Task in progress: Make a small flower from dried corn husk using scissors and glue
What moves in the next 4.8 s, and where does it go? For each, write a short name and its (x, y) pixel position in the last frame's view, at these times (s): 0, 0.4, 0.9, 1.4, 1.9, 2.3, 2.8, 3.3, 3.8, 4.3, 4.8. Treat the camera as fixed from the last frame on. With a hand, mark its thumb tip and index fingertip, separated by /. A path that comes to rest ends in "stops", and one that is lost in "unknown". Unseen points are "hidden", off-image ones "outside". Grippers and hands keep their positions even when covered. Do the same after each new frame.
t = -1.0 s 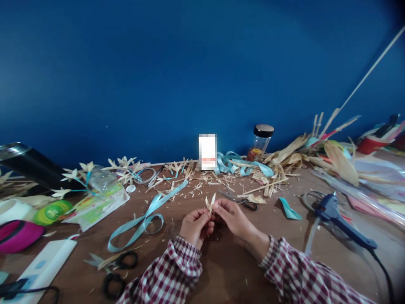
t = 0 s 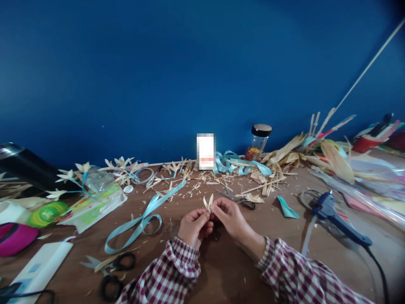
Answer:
left hand: (213, 211)/(208, 213) (212, 210)/(209, 213) (212, 210)/(207, 215) (213, 211)/(208, 216) (212, 210)/(208, 212) (209, 208)/(207, 204) stops

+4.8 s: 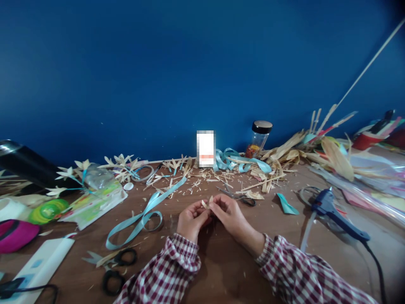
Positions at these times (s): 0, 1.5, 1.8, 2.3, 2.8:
right hand: (211, 203)/(212, 208) (212, 203)/(212, 207) (212, 203)/(213, 207) (229, 184)/(227, 185) (229, 205)/(229, 207)

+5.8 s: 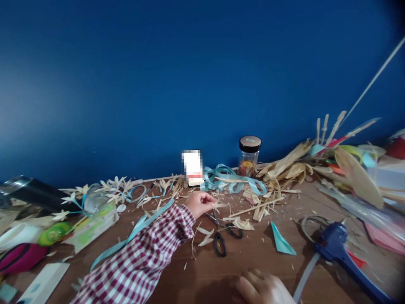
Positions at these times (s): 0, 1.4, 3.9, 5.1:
long wide corn husk piece: hidden hidden (235, 175) (244, 202)
left hand: (215, 207)/(215, 205) (198, 254)/(204, 247) (230, 176)/(228, 178) (244, 199)/(238, 196)
right hand: (237, 293)/(236, 288) (223, 237)/(227, 246) (216, 283)/(225, 283) (236, 255)/(232, 251)

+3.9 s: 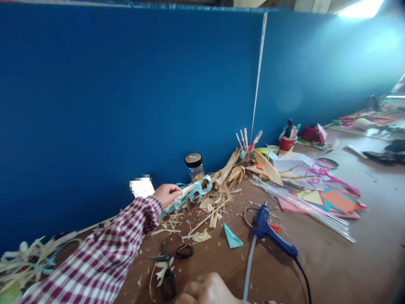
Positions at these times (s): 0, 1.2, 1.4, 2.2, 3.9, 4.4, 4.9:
long wide corn husk piece: (185, 192) (190, 215) (193, 238) (194, 253) (227, 218) (217, 192) (215, 203)
thin corn husk strip: hidden hidden hidden hidden (116, 274) outside hidden
left hand: (182, 194)/(182, 196) (191, 214)/(188, 212) (194, 240)/(193, 237) (191, 261)/(190, 270) (129, 285)/(137, 284) outside unknown
right hand: outside (188, 274)/(185, 272) (202, 241)/(197, 240) (190, 260)/(193, 263) (224, 218)/(224, 206) (214, 183)/(216, 179) outside

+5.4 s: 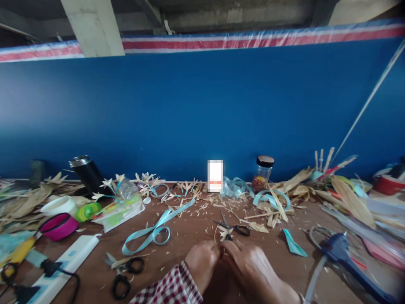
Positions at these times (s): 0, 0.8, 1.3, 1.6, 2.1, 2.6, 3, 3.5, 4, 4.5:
thin corn husk strip: hidden hidden (225, 254) (225, 256) (229, 234) (238, 243) (235, 242) (235, 236) (236, 241) (227, 211)
left hand: (216, 253)/(220, 256) (218, 251)/(219, 251) (221, 254)/(222, 253) (221, 256)/(224, 258) (225, 252)/(226, 270) (234, 269)/(234, 276) (234, 275)/(227, 274) (228, 258)/(227, 252) (208, 231)/(209, 244) (220, 220)/(221, 226)
right hand: (227, 255)/(226, 252) (228, 251)/(225, 249) (231, 255)/(229, 255) (230, 257)/(235, 260) (229, 251)/(221, 241) (231, 251)/(228, 258) (231, 248)/(228, 256) (229, 249)/(230, 252) (229, 248)/(232, 254) (225, 224)/(226, 225)

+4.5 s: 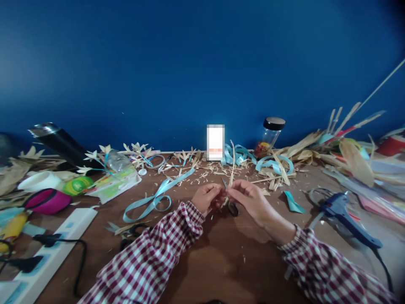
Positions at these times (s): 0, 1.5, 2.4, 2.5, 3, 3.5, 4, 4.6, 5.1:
thin corn husk strip: (232, 177) (239, 181) (220, 183) (215, 183) (209, 188) (221, 200) (222, 205) (219, 203) (217, 201)
left hand: (224, 186)/(224, 192) (232, 202)/(228, 206) (222, 195)/(225, 196) (220, 194)/(223, 195) (217, 194)/(215, 199) (220, 193)/(229, 197) (221, 198)/(227, 198) (225, 209)/(222, 209) (223, 201)/(217, 203)
right hand: (229, 190)/(231, 191) (230, 190)/(235, 198) (223, 202)/(222, 212) (224, 205)/(221, 215) (225, 211)/(220, 220) (229, 199)/(217, 210) (225, 211)/(219, 216) (224, 226)/(227, 230) (224, 222)/(229, 225)

